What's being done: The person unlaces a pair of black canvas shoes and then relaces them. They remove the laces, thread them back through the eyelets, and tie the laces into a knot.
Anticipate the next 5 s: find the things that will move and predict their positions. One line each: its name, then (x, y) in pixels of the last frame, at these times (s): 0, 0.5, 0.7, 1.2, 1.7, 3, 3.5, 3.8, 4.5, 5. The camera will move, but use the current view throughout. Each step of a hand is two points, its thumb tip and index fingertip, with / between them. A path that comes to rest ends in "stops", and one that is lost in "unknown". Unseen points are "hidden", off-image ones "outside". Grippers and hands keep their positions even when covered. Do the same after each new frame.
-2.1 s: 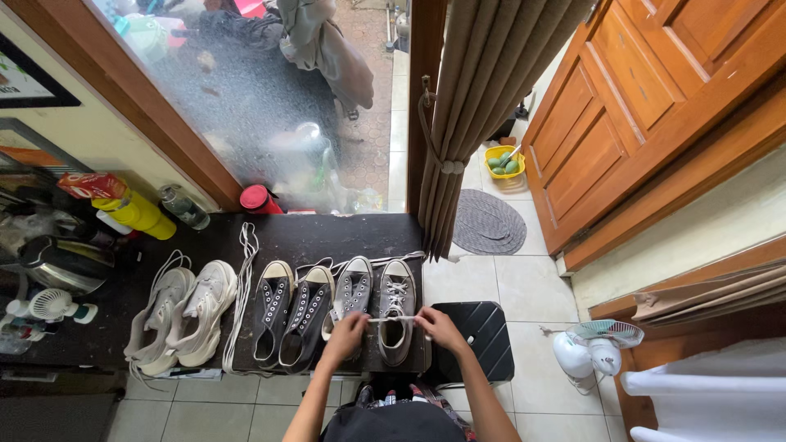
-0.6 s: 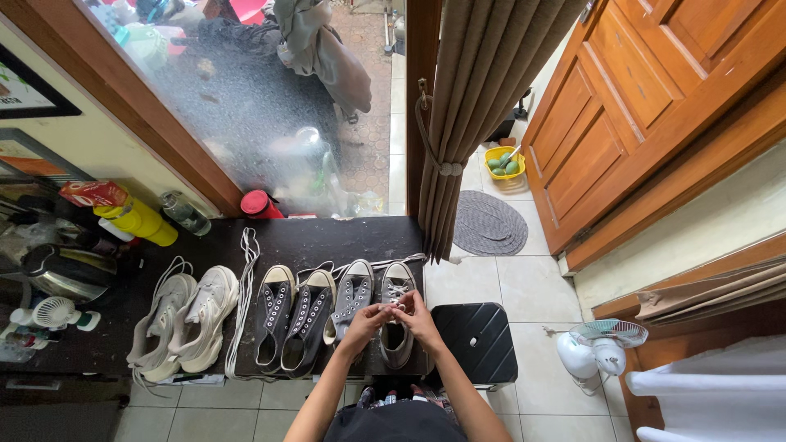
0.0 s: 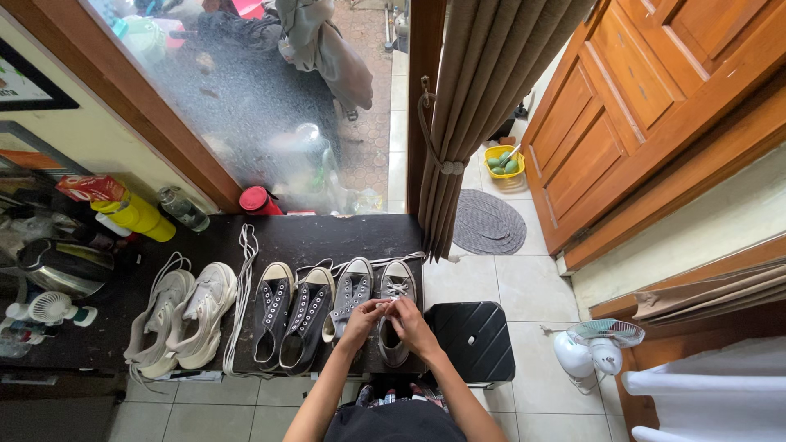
white shoelace: (376, 262) (376, 262) (376, 262) (376, 262) (376, 262) (376, 262) (376, 262) (376, 262) (376, 262) (344, 266)
left hand: (386, 303)/(391, 299) (391, 314)/(394, 310) (391, 317)/(393, 311) (389, 314)/(383, 310) (373, 320)/(370, 318) (378, 309)/(372, 312) (390, 307)/(393, 303) (386, 307)/(386, 295) (299, 303)/(306, 297) (274, 304)/(284, 299)
right hand: (388, 317)/(391, 312) (393, 318)/(395, 308) (397, 321)/(399, 313) (397, 310)/(397, 312) (420, 294)/(417, 299) (407, 321)/(406, 302) (399, 313)/(393, 306) (409, 319)/(406, 295) (389, 269)/(386, 268) (368, 261)/(368, 254)

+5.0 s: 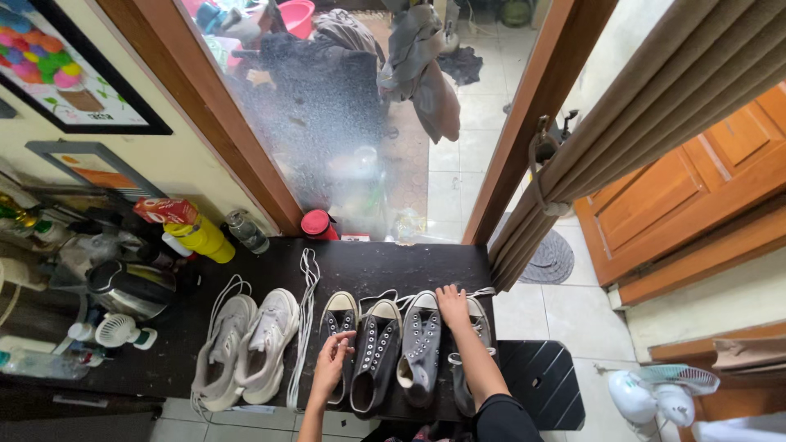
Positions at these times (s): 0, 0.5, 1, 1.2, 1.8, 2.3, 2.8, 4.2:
white shoelace: (411, 298) (434, 289) (423, 265) (405, 295) (408, 360) (465, 428) (471, 416) (420, 361)
left hand: (347, 339)/(354, 333) (337, 342)/(344, 335) (356, 332)/(372, 330) (370, 311)/(402, 313) (395, 325)/(417, 324) (449, 405)/(471, 401) (330, 384)/(344, 390) (341, 339)/(347, 351)
right hand: (437, 295)/(436, 287) (444, 283)/(445, 276) (416, 260)/(417, 262) (395, 314)/(389, 311) (429, 408)/(419, 379) (498, 433)/(482, 428) outside (505, 382)/(499, 391)

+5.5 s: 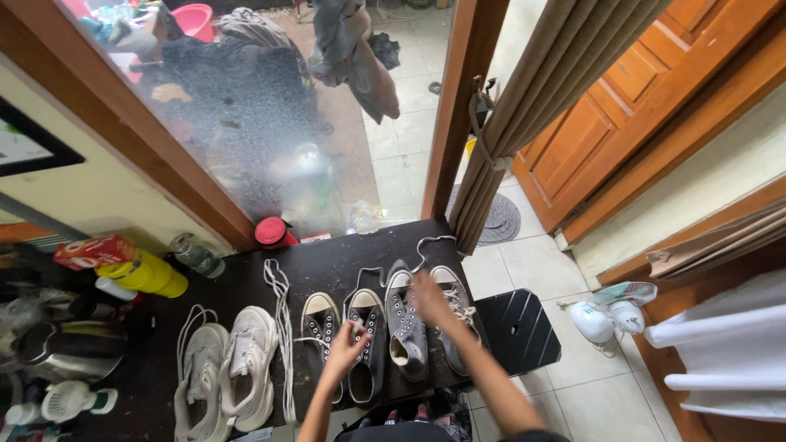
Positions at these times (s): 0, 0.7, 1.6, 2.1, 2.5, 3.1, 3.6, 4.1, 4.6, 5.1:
white shoelace: (359, 307) (384, 315) (384, 326) (384, 329) (384, 329) (380, 330) (382, 335) (380, 335) (405, 339) (418, 297)
left hand: (370, 335)/(363, 331) (392, 338)/(383, 337) (392, 341)/(383, 341) (391, 344)/(381, 346) (391, 347)/(382, 351) (382, 339)/(379, 349) (398, 352)/(388, 348) (372, 329)/(383, 329) (361, 302)/(372, 295) (297, 293)/(306, 289)
right hand: (408, 298)/(409, 279) (435, 348)/(426, 336) (402, 338)/(407, 337) (421, 295)/(416, 286) (414, 330)/(410, 323) (425, 352)/(416, 335) (414, 344)/(401, 333) (413, 362)/(404, 338) (428, 340)/(417, 351) (529, 301)/(519, 308)

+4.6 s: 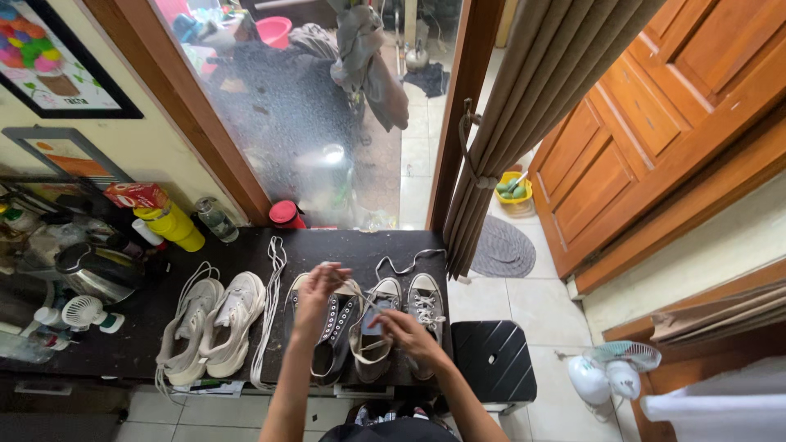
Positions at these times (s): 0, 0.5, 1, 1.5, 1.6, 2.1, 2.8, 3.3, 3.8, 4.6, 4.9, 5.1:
white shoelace: (360, 313) (386, 283) (396, 290) (392, 314) (392, 312) (408, 304) (385, 266) (366, 274) (371, 274) (395, 285) stops
left hand: (327, 270)/(340, 268) (281, 256)/(291, 256) (234, 265)/(242, 267) (282, 274)/(287, 270) (305, 274)/(308, 270) (397, 231)/(400, 211) (340, 217)/(340, 203) (322, 278)/(321, 273) (357, 314)/(364, 310) (374, 325)/(379, 323) (374, 323)/(375, 320) (377, 327)/(374, 318)
right hand: (380, 319)/(370, 329) (492, 310)/(481, 316) (565, 306)/(554, 303) (511, 306)/(501, 302) (497, 305)/(485, 302) (483, 309)/(469, 303) (480, 305)/(463, 307) (439, 289)/(428, 291) (411, 301)/(409, 299) (389, 325)/(390, 324) (390, 322)/(395, 325) (399, 320)/(409, 317)

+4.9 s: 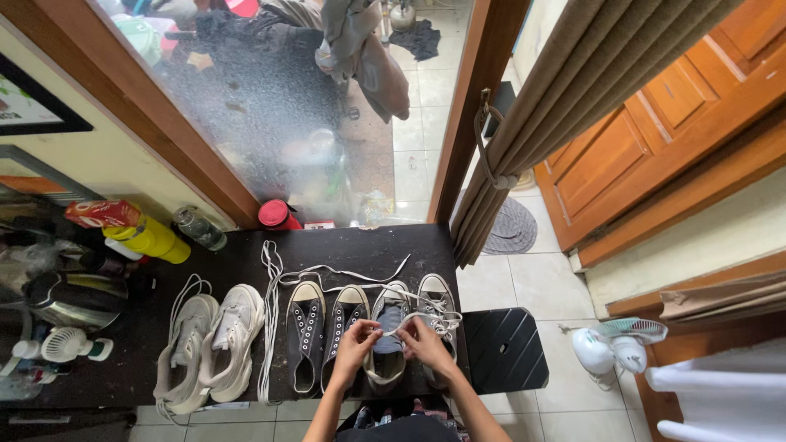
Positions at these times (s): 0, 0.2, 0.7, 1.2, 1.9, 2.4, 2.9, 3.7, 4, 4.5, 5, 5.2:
white shoelace: (399, 292) (404, 291) (390, 287) (386, 287) (384, 290) (380, 290) (379, 291) (361, 292) (333, 294) (315, 311) (326, 322) (335, 318)
left hand: (381, 333)/(381, 329) (384, 337)/(380, 327) (392, 314)/(386, 307) (385, 314)/(377, 303) (379, 310)/(377, 304) (378, 312)/(376, 305) (377, 313)/(375, 306) (338, 283)/(339, 284) (241, 275)/(241, 274) (127, 284)/(128, 283) (196, 280)/(194, 275) (293, 288)/(303, 273)
right hand: (398, 332)/(403, 334) (407, 331)/(418, 327) (401, 322)/(399, 322) (391, 311)/(391, 309) (385, 310)/(388, 309) (382, 312)/(384, 311) (381, 314)/(383, 312) (381, 316)/(380, 310) (396, 296)/(395, 294) (410, 251)/(408, 250) (410, 275)/(401, 261) (378, 295)/(369, 289)

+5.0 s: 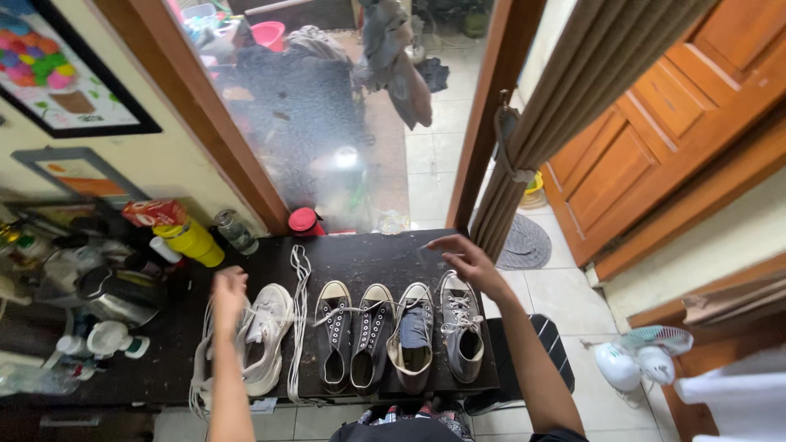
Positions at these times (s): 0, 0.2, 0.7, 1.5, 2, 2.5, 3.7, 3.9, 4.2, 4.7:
white shoelace: (362, 308) (369, 306) (379, 288) (394, 297) (401, 305) (375, 312) (388, 313) (406, 312) (424, 308) (440, 310)
left hand: (241, 273)/(240, 269) (328, 281)/(337, 267) (305, 280)/(312, 276) (392, 299)/(396, 302) (396, 307)/(398, 309) (409, 312)/(404, 312) (432, 313)/(429, 312) (430, 314)/(429, 306) (400, 319)/(401, 312) (405, 336)/(397, 328)
right hand: (442, 258)/(433, 247) (412, 279)/(402, 275) (454, 283)/(445, 282) (404, 293)/(407, 288) (410, 300)/(411, 295) (421, 315)/(435, 299) (432, 309)/(435, 310) (443, 302)/(446, 303) (495, 272)/(498, 274) (537, 266)/(550, 254)

